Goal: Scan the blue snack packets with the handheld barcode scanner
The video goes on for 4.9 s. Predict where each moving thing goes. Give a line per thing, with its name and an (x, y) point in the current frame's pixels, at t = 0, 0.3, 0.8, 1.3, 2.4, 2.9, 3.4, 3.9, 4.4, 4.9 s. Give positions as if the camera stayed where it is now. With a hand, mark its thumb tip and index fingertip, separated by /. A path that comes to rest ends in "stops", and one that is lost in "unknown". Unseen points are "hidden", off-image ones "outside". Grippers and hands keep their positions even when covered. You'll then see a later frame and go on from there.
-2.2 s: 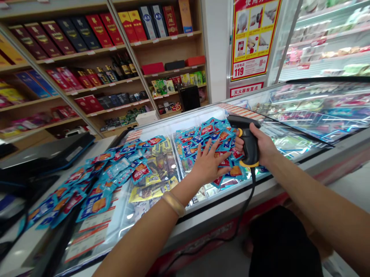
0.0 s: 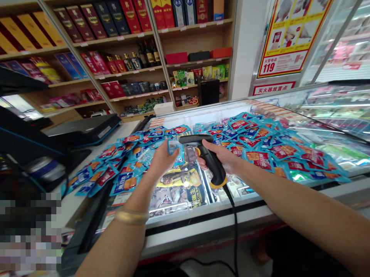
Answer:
black and yellow barcode scanner: (210, 158) (210, 159) (236, 140) (309, 138) (209, 152) (211, 155) (210, 159) stops
blue snack packet: (176, 151) (175, 151) (195, 136) (259, 146) hidden hidden hidden hidden hidden hidden
blue snack packet: hidden hidden (151, 155) (151, 155) (150, 155) (153, 148) (176, 154) (178, 156) (175, 148) (175, 148)
left hand: (178, 149)/(176, 148) (178, 149)/(176, 148) (195, 141)/(196, 133) (269, 162)/(268, 143) (159, 159)/(142, 149) (159, 150)/(149, 142) (175, 150)/(174, 150) (181, 150)/(175, 146) (181, 150)/(180, 148) (180, 151)/(180, 148)
right hand: (200, 139)/(197, 155) (199, 140)/(197, 156) (233, 119)/(227, 135) (313, 115)/(295, 131) (201, 133)/(199, 148) (202, 135)/(201, 150) (200, 140)/(197, 154) (198, 141)/(197, 158) (199, 141)/(197, 157) (201, 140)/(198, 155)

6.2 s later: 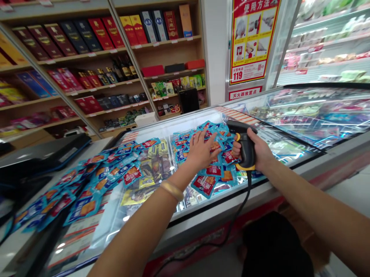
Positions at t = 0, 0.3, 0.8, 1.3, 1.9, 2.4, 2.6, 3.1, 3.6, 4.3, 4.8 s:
black and yellow barcode scanner: (245, 144) (234, 139) (163, 162) (167, 170) (168, 170) (166, 175) (165, 176) (168, 167) (229, 140) (197, 146) (169, 166)
blue snack packet: hidden hidden hidden (123, 167) (118, 169) (126, 162) (127, 162) (130, 161) (206, 146) (201, 151) (197, 155)
left hand: (219, 150)/(215, 134) (193, 151)/(189, 135) (132, 168)/(116, 160) (132, 175)/(116, 161) (118, 160)/(128, 162) (122, 156)/(138, 156) (123, 156)/(137, 156) (127, 153)/(141, 153) (208, 152)/(206, 138) (160, 156)/(156, 144) (146, 182)/(134, 162)
right hand: (245, 127)/(239, 138) (234, 122)/(225, 135) (157, 144)/(156, 158) (158, 152)/(158, 166) (159, 153)/(160, 166) (155, 157)/(154, 172) (154, 159)/(155, 174) (161, 148)/(160, 162) (228, 123)/(221, 136) (194, 128)/(191, 142) (162, 149)/(162, 164)

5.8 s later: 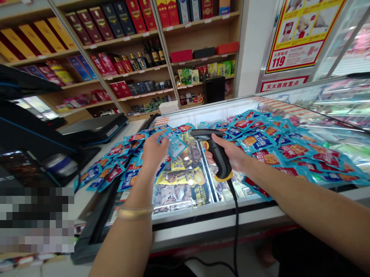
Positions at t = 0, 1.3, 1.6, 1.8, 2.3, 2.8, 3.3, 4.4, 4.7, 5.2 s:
black and yellow barcode scanner: (218, 152) (247, 131) (301, 119) (321, 124) (284, 123) (213, 146) (215, 152) (216, 153) (215, 152) (254, 128)
blue snack packet with red label: (175, 145) (207, 125) (254, 117) (268, 124) hidden hidden hidden hidden hidden hidden
blue snack packet: hidden hidden hidden hidden hidden hidden hidden hidden (186, 142) (211, 123)
left hand: (166, 138)/(167, 135) (197, 130)/(196, 127) (237, 127)/(244, 122) (250, 135)/(260, 131) (213, 134)/(218, 124) (163, 142)/(154, 134) (158, 141)/(155, 143) unknown
right hand: (210, 133)/(207, 149) (245, 108)/(238, 125) (309, 96)/(291, 113) (329, 100)/(309, 117) (289, 99)/(273, 117) (208, 126)/(205, 141) (207, 133)/(205, 147) (206, 133)/(204, 148) (207, 132)/(206, 148) (257, 105)/(245, 122)

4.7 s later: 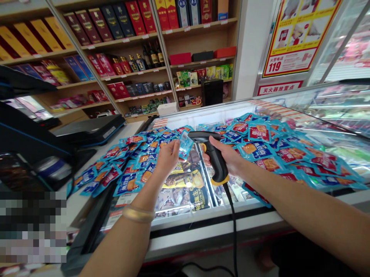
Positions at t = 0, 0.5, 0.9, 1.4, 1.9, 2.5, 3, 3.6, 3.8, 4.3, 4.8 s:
black and yellow barcode scanner: (215, 155) (254, 132) (309, 130) (304, 126) (219, 136) (214, 154) (215, 154) (213, 161) (213, 161) (256, 130) (312, 128)
blue snack packet: (185, 145) (210, 126) (260, 129) (261, 127) hidden hidden hidden hidden hidden hidden hidden
blue snack packet: hidden hidden hidden hidden hidden (177, 147) (176, 142) (174, 140) (174, 140) (209, 127) (264, 127)
left hand: (181, 140)/(179, 151) (207, 129)/(209, 122) (264, 138)/(261, 125) (255, 132)/(250, 117) (172, 145)/(163, 136) (170, 152)/(169, 143) (172, 137)/(177, 137) (176, 138)/(176, 138) (175, 137)/(176, 137) (208, 131)/(211, 123) (275, 138)/(270, 124)
right hand: (207, 135)/(206, 150) (256, 109)/(245, 125) (317, 107)/(299, 123) (314, 104)/(294, 120) (218, 115)/(213, 131) (208, 134)/(204, 149) (208, 134)/(205, 149) (201, 141)/(201, 156) (202, 140)/(201, 157) (256, 107)/(248, 124) (320, 106)/(302, 121)

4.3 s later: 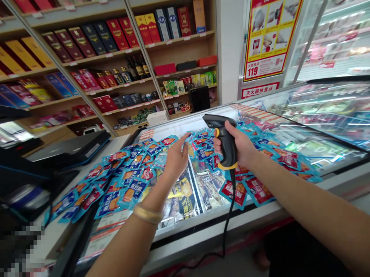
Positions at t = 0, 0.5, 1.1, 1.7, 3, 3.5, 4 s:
black and yellow barcode scanner: (225, 140) (275, 133) (256, 129) (203, 157) (200, 163) (256, 132) (271, 135)
blue snack packet: (188, 139) (240, 134) hidden hidden hidden hidden hidden
blue snack packet: hidden (162, 160) (162, 160) (164, 158) (170, 154) (224, 130) (237, 137)
left hand: (187, 143)/(190, 134) (250, 142)/(245, 129) (202, 143)/(195, 130) (167, 162)/(156, 153) (172, 157)/(171, 150) (219, 137)/(223, 128) (234, 143)/(228, 129)
right hand: (223, 120)/(219, 135) (278, 113)/(266, 127) (259, 108)/(249, 123) (196, 140)/(194, 152) (192, 144)/(193, 159) (257, 114)/(249, 129) (274, 116)/(266, 132)

